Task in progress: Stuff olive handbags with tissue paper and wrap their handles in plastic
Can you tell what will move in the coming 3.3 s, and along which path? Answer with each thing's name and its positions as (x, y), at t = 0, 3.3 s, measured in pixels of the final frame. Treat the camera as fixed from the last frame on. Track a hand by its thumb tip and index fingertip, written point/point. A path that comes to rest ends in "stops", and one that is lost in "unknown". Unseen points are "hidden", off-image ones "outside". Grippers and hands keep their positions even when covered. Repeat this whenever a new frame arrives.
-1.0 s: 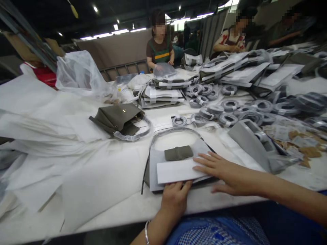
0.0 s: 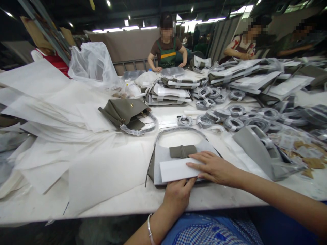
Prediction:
left hand: (190, 185)/(197, 175) (185, 177)/(197, 166)

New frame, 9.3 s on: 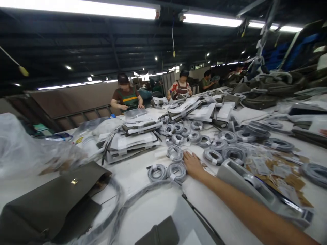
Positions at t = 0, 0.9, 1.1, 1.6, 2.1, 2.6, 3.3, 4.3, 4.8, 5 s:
olive handbag with white foam-wrapped flap: (166, 235) (166, 235) (166, 235) outside outside outside outside outside outside outside
thin translucent wrapping strip: hidden hidden (214, 211) (248, 236) outside outside outside (185, 219) (182, 214) (184, 216)
right hand: (185, 163)/(181, 155) (167, 171)/(161, 163) (195, 177)/(188, 171) (253, 230)/(239, 215) outside outside outside (174, 201)/(181, 197) (171, 205)/(171, 199) (171, 210)/(168, 202)

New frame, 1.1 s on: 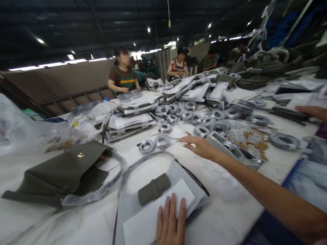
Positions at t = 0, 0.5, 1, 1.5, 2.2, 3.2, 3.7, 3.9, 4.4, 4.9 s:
olive handbag with white foam-wrapped flap: (158, 202) (164, 218) (162, 221) (161, 215) (154, 202) (161, 216) (160, 218) (160, 218) (160, 220) (161, 221)
thin translucent wrapping strip: (197, 167) (219, 181) (223, 196) (205, 230) (191, 242) (176, 175) (173, 172) (175, 173) (179, 176) (186, 191)
left hand: (174, 220)/(183, 201) (176, 223)/(184, 203) (171, 221)/(179, 199) (168, 214)/(172, 193) (163, 212)/(166, 190) (180, 218)/(185, 206) unknown
right hand: (184, 146)/(179, 142) (223, 177)/(215, 169) (229, 197)/(222, 195) (206, 228)/(197, 196) (196, 230)/(185, 211) (167, 164)/(172, 161) (165, 167)/(165, 164) (165, 170)/(162, 165) (168, 165)/(167, 165) (197, 186)/(184, 189)

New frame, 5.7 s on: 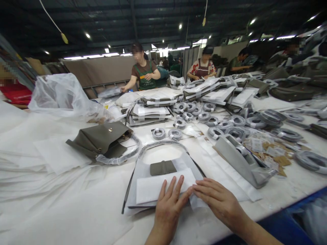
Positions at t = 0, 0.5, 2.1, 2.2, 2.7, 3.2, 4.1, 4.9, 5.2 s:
thin translucent wrapping strip: (195, 194) (196, 199) (197, 201) (197, 197) (199, 200) (197, 197) (195, 196) stops

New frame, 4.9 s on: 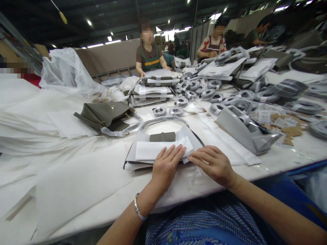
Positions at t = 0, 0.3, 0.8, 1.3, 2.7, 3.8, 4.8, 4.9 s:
thin translucent wrapping strip: (187, 153) (187, 154) (187, 157) (187, 154) (191, 152) (185, 151) (188, 148) (186, 147)
left hand: (177, 160)/(185, 149) (177, 160)/(185, 149) (175, 161)/(185, 149) (187, 159)/(187, 149) (181, 157)/(187, 149) (181, 157)/(184, 156) (181, 158)/(186, 151) (179, 158)/(185, 150)
right hand: (196, 160)/(186, 158) (203, 158)/(191, 153) (198, 162)/(189, 162) (196, 164)/(189, 163) (198, 173)/(192, 172) (188, 147)/(188, 148) (192, 142)/(192, 142) (216, 134)/(213, 132)

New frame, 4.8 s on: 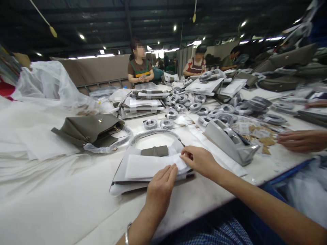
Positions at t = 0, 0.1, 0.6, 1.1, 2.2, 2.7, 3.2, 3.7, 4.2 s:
piece of clear tape: hidden hidden (247, 146) hidden (196, 168) (175, 163) (174, 163) (172, 149) (174, 155)
right hand: (183, 156)/(182, 157) (205, 148)/(202, 145) (234, 126)/(238, 131) unknown

